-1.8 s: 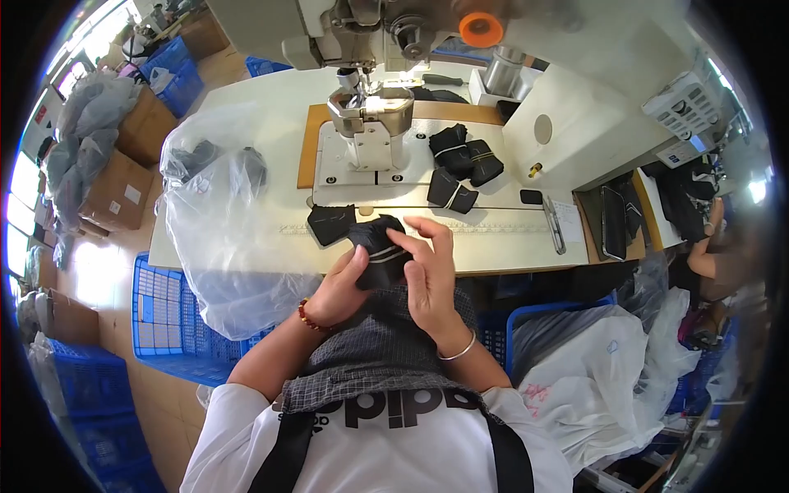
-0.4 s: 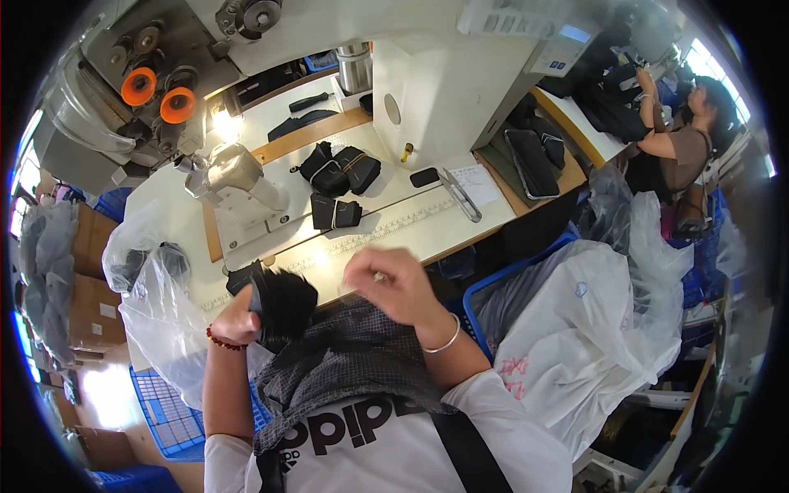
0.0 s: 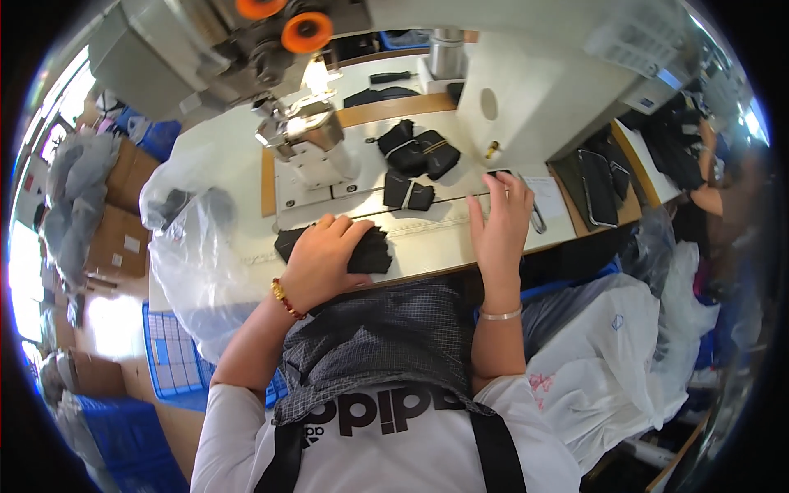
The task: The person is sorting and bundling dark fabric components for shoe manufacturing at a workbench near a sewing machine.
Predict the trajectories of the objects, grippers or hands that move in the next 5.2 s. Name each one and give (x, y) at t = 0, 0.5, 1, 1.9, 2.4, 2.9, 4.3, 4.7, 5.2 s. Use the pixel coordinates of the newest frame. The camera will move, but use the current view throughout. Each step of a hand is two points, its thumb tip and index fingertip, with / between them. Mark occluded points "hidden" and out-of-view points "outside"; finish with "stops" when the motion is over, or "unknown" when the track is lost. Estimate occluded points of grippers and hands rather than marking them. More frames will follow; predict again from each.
stack of black fabric pieces: (366, 250) (357, 249) (355, 248) (352, 243) (354, 242) (359, 235) (343, 246) (328, 254) (335, 255)
left hand: (364, 283)/(369, 225) (358, 288)/(352, 212) (360, 278)/(346, 205) (377, 251)/(341, 199) (359, 239)/(347, 204) (297, 222)/(318, 196) (333, 269)/(332, 223) (353, 276)/(348, 224) (349, 271)/(355, 240)
right hand: (467, 202)/(483, 179) (375, 276)/(366, 216) (370, 274)/(353, 216) (360, 263)/(354, 204) (366, 267)/(346, 209) (388, 209)/(345, 231) (340, 284)/(352, 224) (333, 292)/(345, 234) (359, 264)/(359, 241)

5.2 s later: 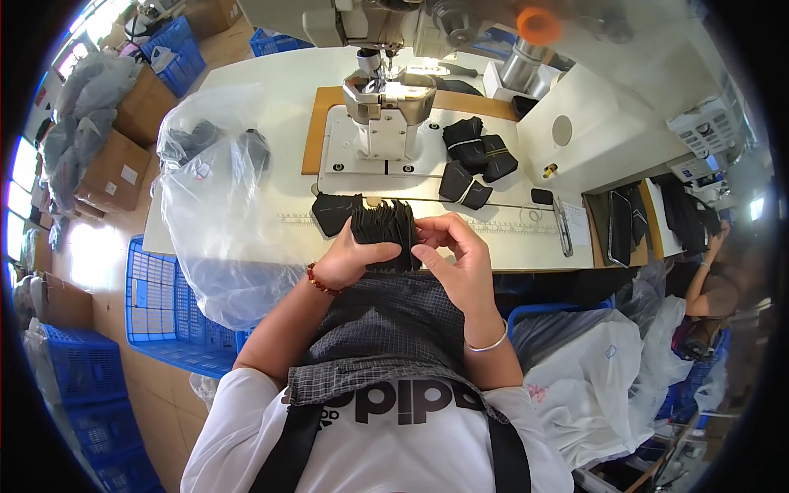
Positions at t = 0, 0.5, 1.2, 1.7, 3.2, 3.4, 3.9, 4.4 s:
right hand: (413, 247)/(417, 224) (411, 247)/(415, 224) (412, 249)/(423, 231) (418, 246)/(427, 232) (421, 248)/(425, 228) (431, 237)/(429, 221) (405, 258)/(419, 234) (417, 248)/(422, 236)

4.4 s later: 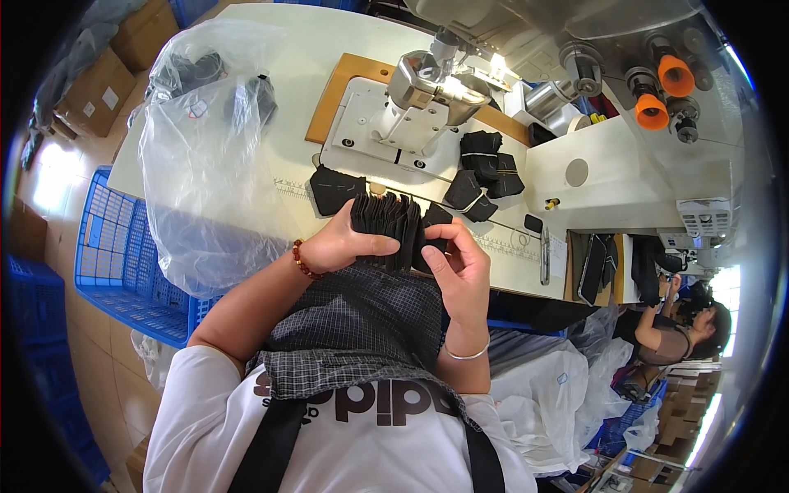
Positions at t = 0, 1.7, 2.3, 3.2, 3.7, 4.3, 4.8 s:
right hand: (418, 249)/(424, 238) (423, 240)/(432, 230) (411, 253)/(421, 236) (400, 256)/(425, 237) (418, 247)/(426, 238) (400, 255)/(424, 234) (415, 251)/(425, 237)

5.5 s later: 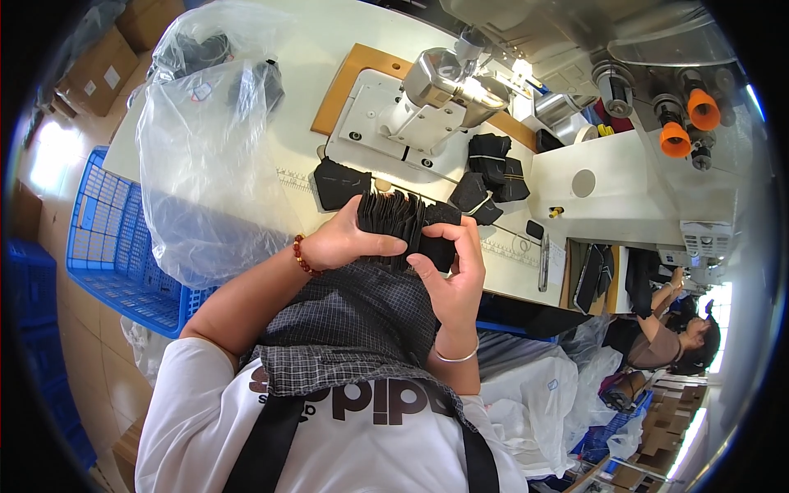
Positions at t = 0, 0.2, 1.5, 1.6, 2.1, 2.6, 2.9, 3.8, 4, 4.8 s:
right hand: (404, 254)/(428, 233) (406, 256)/(427, 234) (412, 253)/(428, 238) (417, 251)/(430, 239) (403, 255)/(428, 235) (422, 241)/(429, 229) (399, 257)/(425, 235) (392, 260)/(425, 241) (397, 263)/(423, 242) (399, 257)/(411, 237)

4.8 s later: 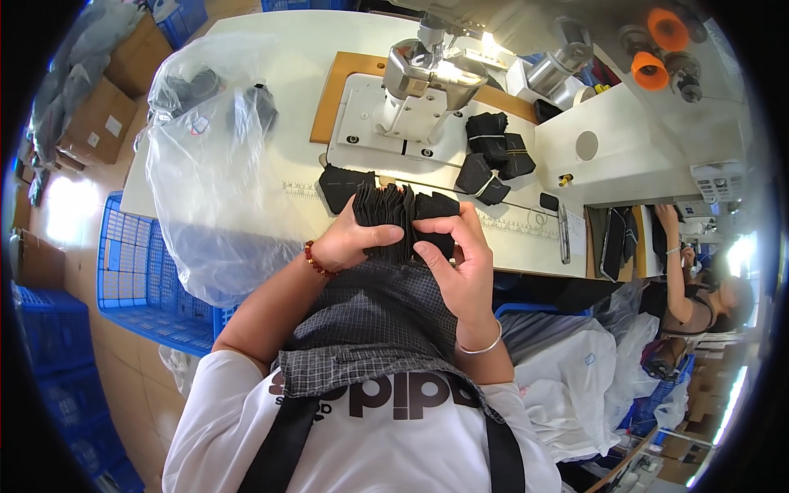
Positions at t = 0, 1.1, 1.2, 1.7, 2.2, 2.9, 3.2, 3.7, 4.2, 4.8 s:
left hand: (398, 234)/(407, 201) (397, 234)/(410, 198) (397, 234)/(409, 199) (398, 238)/(406, 203) (396, 239)/(406, 204) (410, 244)/(413, 215) (407, 237)/(414, 207) (408, 236)/(416, 205) (410, 235)/(416, 207) (419, 245)/(419, 216)
right hand: (409, 248)/(419, 226) (409, 251)/(425, 231) (410, 250)/(424, 232) (413, 247)/(424, 234) (423, 243)/(430, 236) (415, 238)/(436, 231) (432, 230)/(436, 211) (425, 234)/(430, 213) (408, 246)/(429, 225) (415, 238)/(434, 229)

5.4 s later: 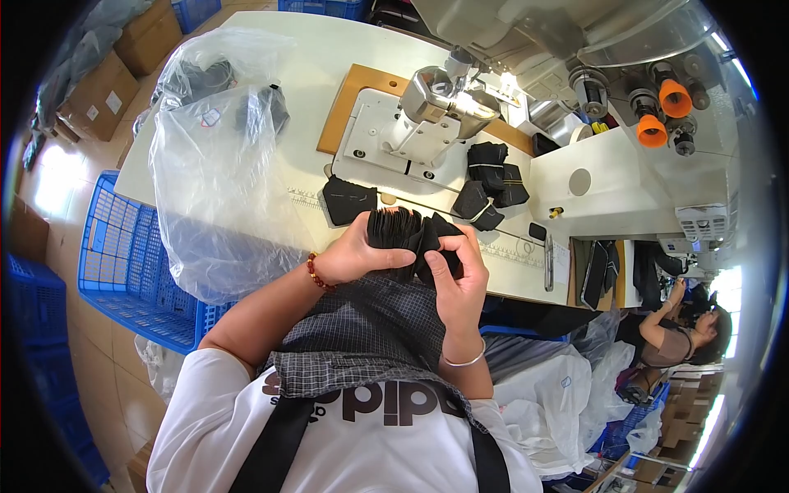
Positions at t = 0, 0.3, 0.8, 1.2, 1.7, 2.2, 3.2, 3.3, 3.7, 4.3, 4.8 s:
left hand: (411, 260)/(417, 231) (409, 256)/(415, 227) (409, 253)/(417, 226) (408, 248)/(417, 223) (412, 259)/(418, 230) (407, 252)/(418, 224) (392, 241)/(407, 212) (392, 244)/(408, 213) (401, 255)/(408, 219) (405, 257)/(413, 222) (401, 246)/(407, 222)
right hand: (420, 253)/(432, 248) (430, 250)/(437, 239) (427, 254)/(433, 236) (404, 267)/(431, 242) (418, 262)/(429, 249) (424, 258)/(432, 248) (418, 255)/(422, 236) (417, 255)/(421, 238) (410, 256)/(425, 244) (413, 254)/(429, 244) (425, 248)/(431, 239)

